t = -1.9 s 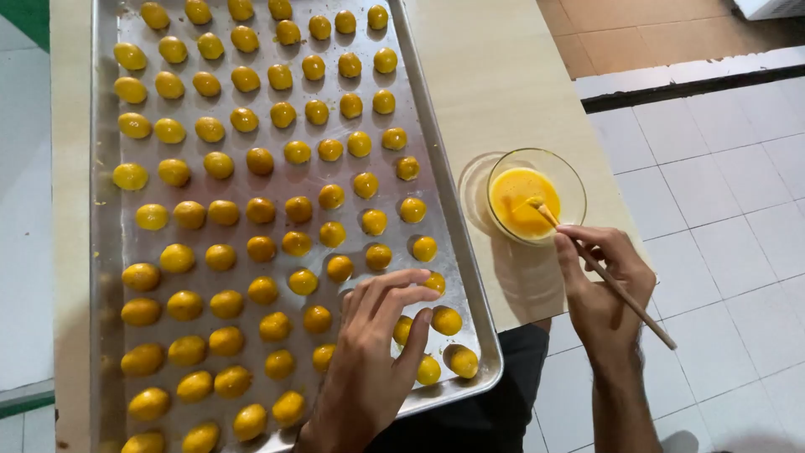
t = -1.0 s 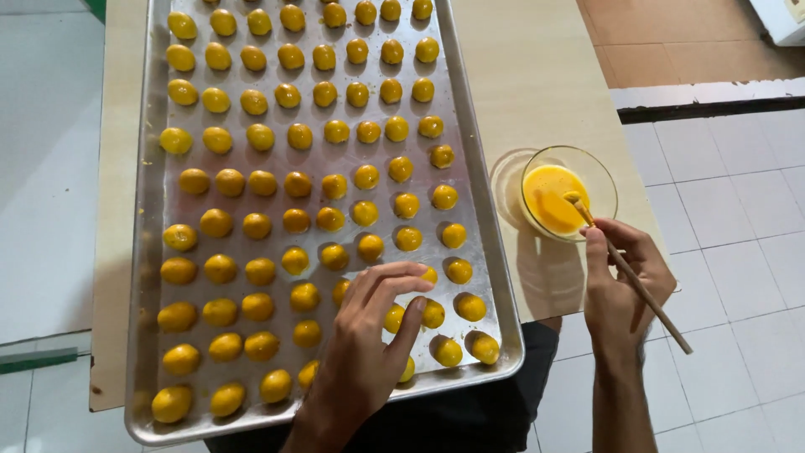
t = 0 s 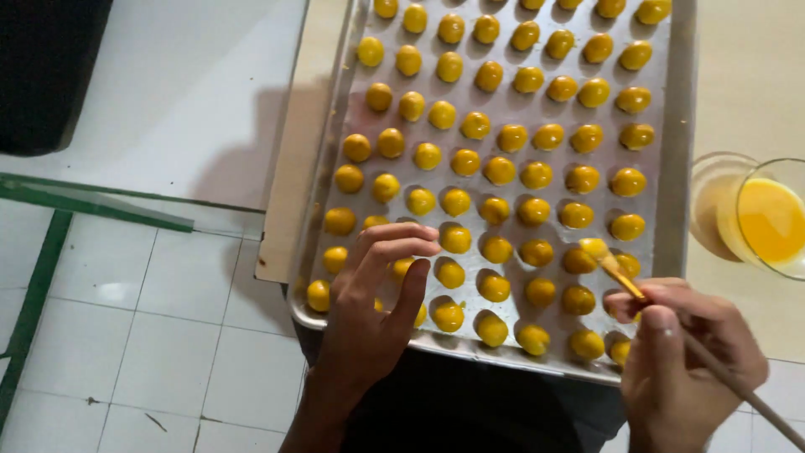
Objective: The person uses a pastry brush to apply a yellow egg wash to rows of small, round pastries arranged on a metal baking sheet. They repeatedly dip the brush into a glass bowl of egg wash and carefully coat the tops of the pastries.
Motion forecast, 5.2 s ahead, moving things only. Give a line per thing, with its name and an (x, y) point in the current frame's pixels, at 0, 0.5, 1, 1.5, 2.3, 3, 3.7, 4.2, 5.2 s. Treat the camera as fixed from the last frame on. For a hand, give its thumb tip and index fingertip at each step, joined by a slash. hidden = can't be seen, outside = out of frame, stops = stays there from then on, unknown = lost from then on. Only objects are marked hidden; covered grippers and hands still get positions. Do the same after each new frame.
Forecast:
wooden-handled pastry brush: (692, 342) (526, 340) (503, 370) (503, 358) (504, 369) (459, 389) (455, 393) (477, 390) (490, 388)
left hand: (424, 260)/(436, 252) (352, 276)/(361, 273) (356, 277)/(364, 274) stops
right hand: (659, 304)/(651, 296) (465, 305)/(467, 296) (441, 338)/(442, 339) (446, 329)/(442, 321) (440, 332)/(439, 332) (421, 365)/(406, 341) (412, 367)/(398, 345) (437, 368)/(428, 350) (429, 355)/(427, 337)

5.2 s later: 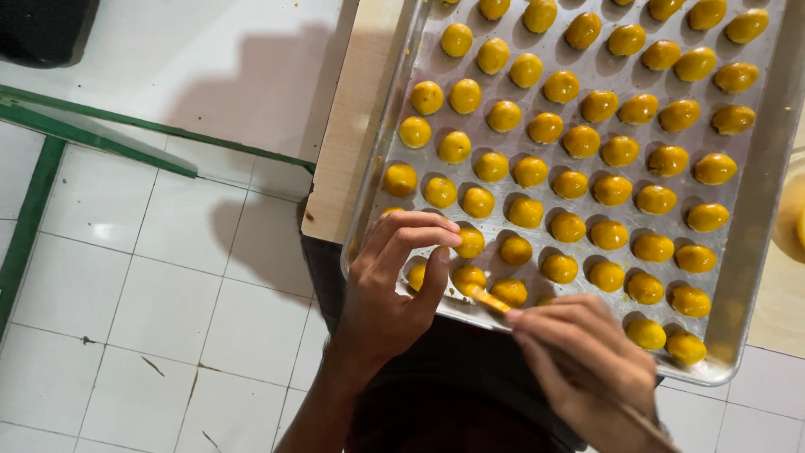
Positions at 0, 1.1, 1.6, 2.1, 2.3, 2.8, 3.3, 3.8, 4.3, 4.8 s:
wooden-handled pastry brush: (584, 377) (599, 372) (608, 372) (691, 378) (771, 396) outside outside outside outside outside
left hand: (445, 246)/(454, 243) (443, 245)/(452, 242) (450, 245)/(457, 241) (553, 267)/(574, 264) (668, 286)/(697, 286) (759, 288)/(800, 296) (748, 287)/(782, 292) (709, 286)/(743, 289) (686, 289)/(716, 291) (667, 286)/(691, 290)
right hand: (508, 335)/(509, 317) (523, 322)/(525, 312) (543, 325)/(545, 315) (625, 331)/(626, 319) (707, 340)/(720, 330) outside outside outside outside outside

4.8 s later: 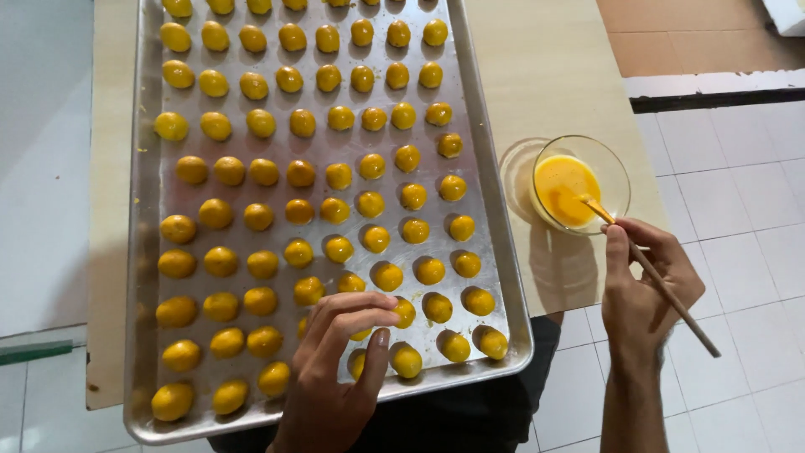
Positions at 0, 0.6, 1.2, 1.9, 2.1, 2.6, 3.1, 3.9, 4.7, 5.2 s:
wooden-handled pastry brush: (650, 272) (641, 275) (646, 273) (595, 226) (482, 335) (324, 412) (300, 422) (276, 447) outside (276, 421)
left hand: (381, 327)/(395, 325) (421, 314)/(436, 306) (446, 302)/(462, 291) (202, 340)/(217, 334) (89, 387)/(110, 380) (59, 411)/(83, 401) (61, 409)/(85, 400) (63, 406)/(87, 397) (65, 406)/(88, 399) (72, 403)/(90, 396)
right hand: (615, 226)/(619, 221) (606, 230)/(613, 218) (609, 225)/(619, 220) (615, 252)/(602, 235) (442, 304)/(443, 285) (278, 401)/(279, 395) (257, 416)/(254, 410) (232, 434)/(233, 434) (213, 449)/(208, 443) (217, 423)/(213, 416)

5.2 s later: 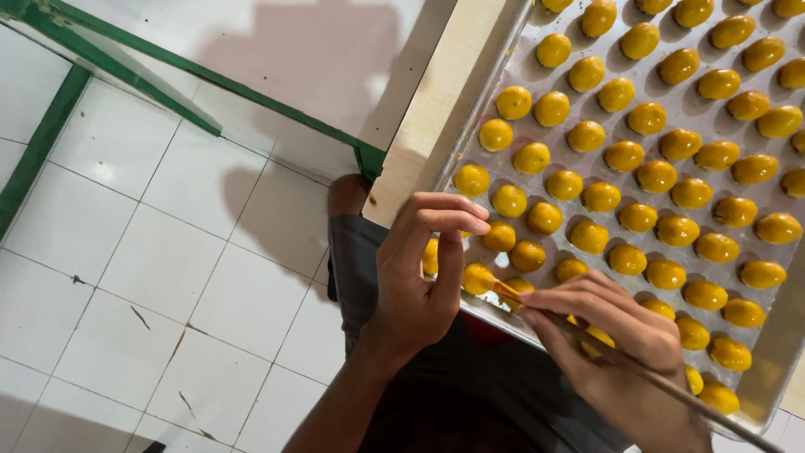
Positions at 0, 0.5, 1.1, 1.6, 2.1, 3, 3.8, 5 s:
wooden-handled pastry brush: (625, 361) (626, 313) (616, 309) (607, 350) (605, 359) (615, 372) (619, 378) (614, 391)
left hand: (452, 225)/(481, 231) (455, 226)/(480, 230) (470, 228)/(501, 234) (466, 226)/(490, 230) (462, 228)/(490, 234) (431, 237)/(462, 242) (415, 252)/(444, 238) (413, 259)/(433, 242)
right hand: (520, 316)/(525, 309) (525, 282)/(525, 282) (509, 280)/(508, 273) (499, 300)/(500, 291) (503, 312)/(501, 304) (522, 331)/(518, 319) (522, 326)/(524, 314) (520, 332)/(522, 320)

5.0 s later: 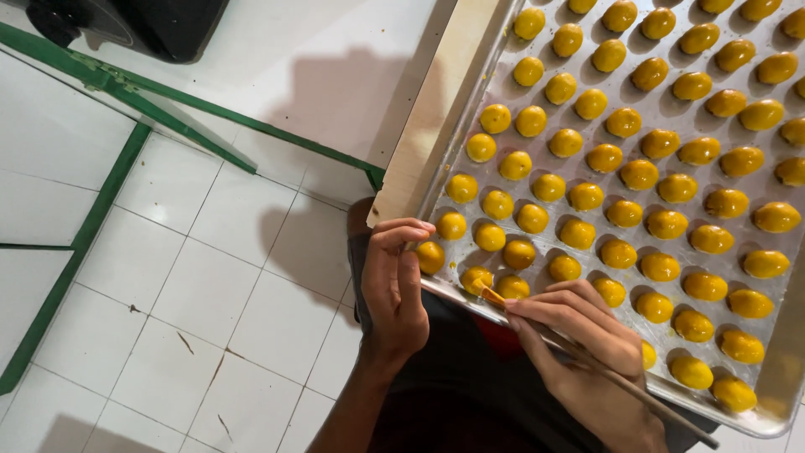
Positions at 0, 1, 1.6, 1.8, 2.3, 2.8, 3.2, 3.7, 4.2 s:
wooden-handled pastry brush: (596, 366) (726, 387) outside outside outside outside outside outside outside
left hand: (405, 253)/(423, 238) (525, 271)/(528, 252) outside outside outside outside outside outside outside
right hand: (509, 317)/(509, 306) (634, 310)/(638, 299) outside outside outside outside outside outside outside

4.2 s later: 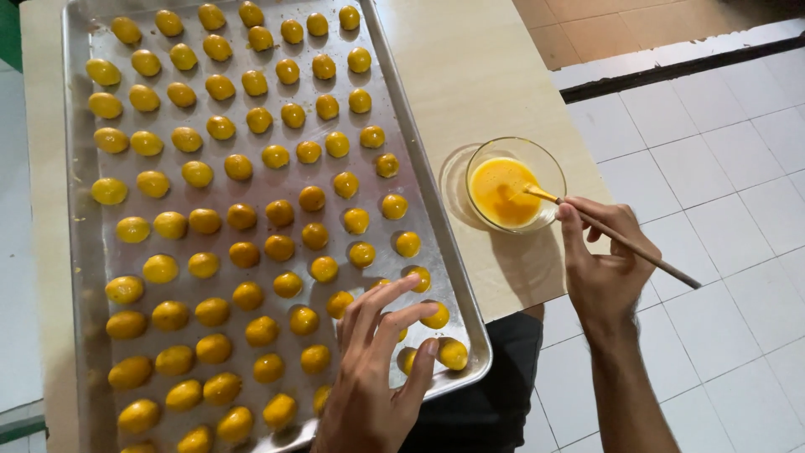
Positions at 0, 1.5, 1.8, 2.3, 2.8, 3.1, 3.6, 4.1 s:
wooden-handled pastry brush: (611, 234) (590, 251) (599, 247) (543, 299) (259, 439) outside outside outside
left hand: (428, 340)/(438, 313) (396, 354)/(405, 324) (392, 357)/(396, 328) (117, 446)/(145, 438) outside outside outside outside
right hand: (563, 206)/(567, 203) (564, 224)/(558, 216) (575, 218)/(563, 218) (521, 280)/(511, 266) (220, 435)/(219, 426) outside/(183, 452) outside outside

